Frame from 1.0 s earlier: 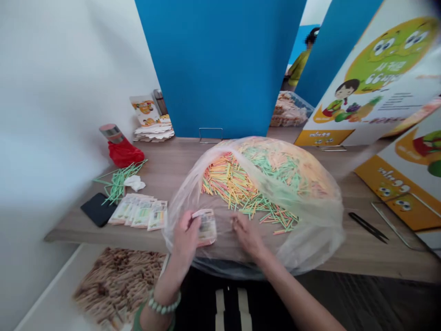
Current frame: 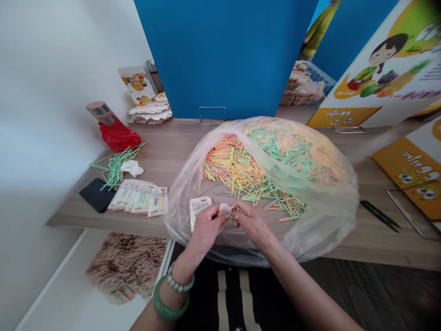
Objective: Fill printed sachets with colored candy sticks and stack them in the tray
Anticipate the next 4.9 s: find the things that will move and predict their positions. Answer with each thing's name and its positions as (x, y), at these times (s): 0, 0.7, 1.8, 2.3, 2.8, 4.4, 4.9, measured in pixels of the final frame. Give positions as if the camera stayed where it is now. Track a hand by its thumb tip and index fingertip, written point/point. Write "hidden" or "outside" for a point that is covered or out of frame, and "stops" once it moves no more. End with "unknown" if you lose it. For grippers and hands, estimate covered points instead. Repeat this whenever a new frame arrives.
printed sachet: (225, 215) (225, 231) (227, 219) (224, 220) (170, 219) hidden hidden
bunch of colored candy sticks: (235, 211) (240, 203) (229, 212) hidden hidden hidden hidden
left hand: (231, 214)/(226, 218) (236, 225)/(227, 227) (226, 209)/(232, 212) (222, 216)/(227, 215) (173, 209)/(176, 209) (195, 193)/(201, 189) (191, 191)/(198, 188)
right hand: (232, 210)/(233, 216) (246, 185)/(244, 191) (234, 207)/(225, 198) (225, 216)/(227, 216) (200, 222)/(197, 225) unknown

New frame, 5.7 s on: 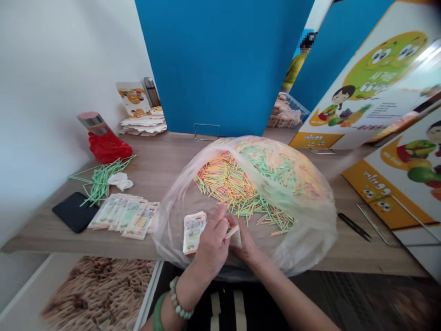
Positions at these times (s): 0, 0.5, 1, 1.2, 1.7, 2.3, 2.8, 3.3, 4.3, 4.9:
printed sachet: (234, 234) (242, 249) (226, 247) (225, 243) (219, 239) (221, 245) (222, 248) (219, 233) (153, 227) (153, 227)
printed sachet: hidden hidden hidden hidden hidden hidden hidden hidden (202, 221) (189, 224)
bunch of colored candy sticks: hidden hidden hidden (242, 219) (246, 227) (243, 217) (229, 225) (219, 231) hidden hidden
left hand: (225, 230)/(232, 228) (234, 239)/(236, 226) (228, 241)/(227, 235) (227, 237)/(225, 227) (228, 230)/(222, 236) (232, 234)/(220, 244) (234, 237)/(226, 240) (217, 227)/(224, 224) (172, 219)/(175, 214) (187, 214)/(184, 221)
right hand: (223, 230)/(224, 230) (226, 233)/(227, 232) (237, 229)/(233, 229) (241, 223)/(235, 217) (243, 221)/(239, 221) (248, 205)/(245, 207) (232, 214)/(229, 218) (228, 226)/(222, 219) (212, 224)/(208, 226) (215, 182)/(213, 180)

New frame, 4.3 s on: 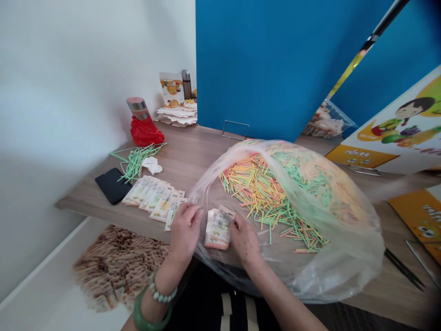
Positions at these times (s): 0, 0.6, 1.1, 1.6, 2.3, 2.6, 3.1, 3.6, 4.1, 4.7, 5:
printed sachet: (223, 219) (214, 218) (212, 221) (254, 239) (244, 244) (248, 245) (252, 250) (253, 254) (252, 253) (254, 260) (253, 260)
bunch of colored candy sticks: hidden hidden hidden hidden (263, 227) (273, 224) (292, 220) (283, 226) (274, 226) (278, 229) (277, 231)
left hand: (198, 210)/(200, 206) (214, 209)/(209, 215) (214, 212)/(210, 215) (248, 235)/(256, 236) (253, 234)/(251, 235) (254, 234)/(249, 238) (259, 239)/(251, 243) (258, 243)/(258, 247) (257, 239)/(256, 244) (262, 249)/(254, 254) (262, 252)/(254, 254)
right hand: (233, 223)/(228, 225) (240, 182)/(238, 179) (251, 175)/(245, 172) (244, 228)/(240, 226) (257, 230)/(252, 228) (265, 225)/(260, 227) (286, 216)/(284, 218) (281, 217)/(279, 221) (271, 220)/(271, 223) (275, 224)/(276, 227) (274, 226)/(274, 228)

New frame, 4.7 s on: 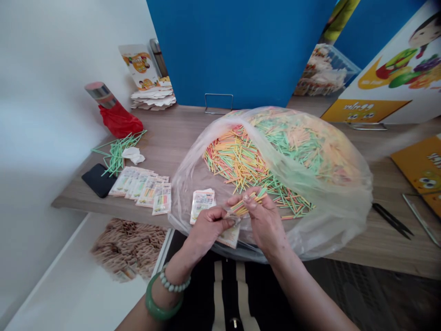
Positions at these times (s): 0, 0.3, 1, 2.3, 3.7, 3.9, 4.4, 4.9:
printed sachet: (229, 232) (228, 232) (224, 231) (239, 197) (218, 205) (207, 214) (151, 181) hidden
left hand: (237, 222)/(231, 226) (236, 224)/(231, 226) (233, 224)/(231, 224) (248, 194)/(245, 185) (222, 207)/(222, 189) (204, 203)/(212, 203) (155, 182)/(160, 185) (187, 196)/(190, 193)
right hand: (244, 197)/(247, 199) (242, 199)/(244, 201) (234, 203)/(237, 206) (266, 181)/(262, 182) (229, 203)/(229, 206) (214, 212)/(213, 215) (200, 220)/(194, 212) (211, 202)/(212, 198)

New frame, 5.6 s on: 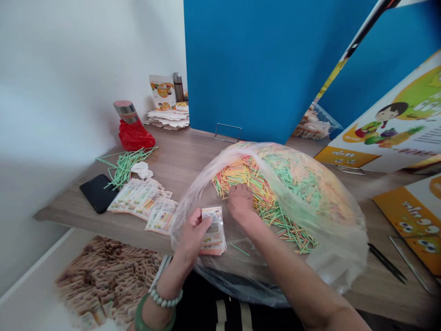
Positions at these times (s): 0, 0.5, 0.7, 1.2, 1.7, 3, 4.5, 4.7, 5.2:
printed sachet: (212, 225) (211, 228) (215, 229) (250, 238) (234, 235) (249, 245) (244, 247) (244, 245) (253, 243)
bunch of colored candy sticks: hidden hidden (248, 187) (249, 205) (250, 225) (279, 222) (274, 225) (282, 216) (286, 219)
left hand: (215, 217)/(212, 216) (213, 220)/(214, 219) (217, 224)/(219, 225) (241, 233)/(250, 229) (237, 226)/(233, 222) (249, 239)/(247, 242) (246, 238)/(247, 244) (248, 239)/(244, 246) (259, 242)/(245, 250)
right hand: (235, 194)/(233, 191) (243, 185)/(241, 183) (244, 193)/(241, 196) (230, 230)/(224, 229) (247, 227)/(242, 229) (273, 220)/(263, 218) (264, 225)/(262, 229) (274, 216)/(272, 216) (276, 212)/(270, 216)

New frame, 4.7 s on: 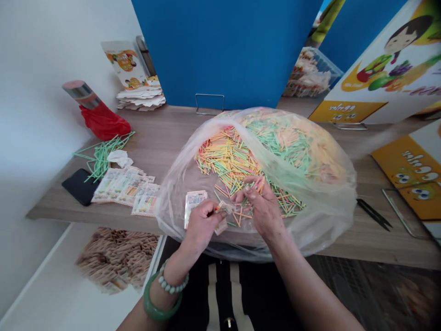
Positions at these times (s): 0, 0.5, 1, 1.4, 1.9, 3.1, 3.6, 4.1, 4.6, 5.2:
printed sachet: (222, 218) (229, 215) (230, 220) (230, 218) (229, 208) (222, 202) (208, 210) (206, 214) (211, 210) (216, 215)
bunch of colored candy sticks: (257, 186) (252, 188) (234, 197) (236, 196) (231, 189) hidden hidden hidden hidden hidden
left hand: (225, 212)/(222, 219) (234, 213)/(222, 222) (234, 214)/(232, 220) (235, 204)/(239, 205) (232, 193)/(234, 189) (220, 197)/(224, 200) (210, 205)/(211, 204) (210, 206)/(214, 205) (209, 205)/(210, 212) (220, 207)/(223, 210)
right hand: (248, 187)/(247, 187) (241, 182)/(237, 187) (227, 196)/(219, 194) (240, 186)/(232, 192) (235, 186)/(228, 184) (228, 191)/(225, 190) (242, 215)/(231, 203) (248, 209)/(243, 208) (251, 203)/(244, 206) (223, 196)/(221, 196)

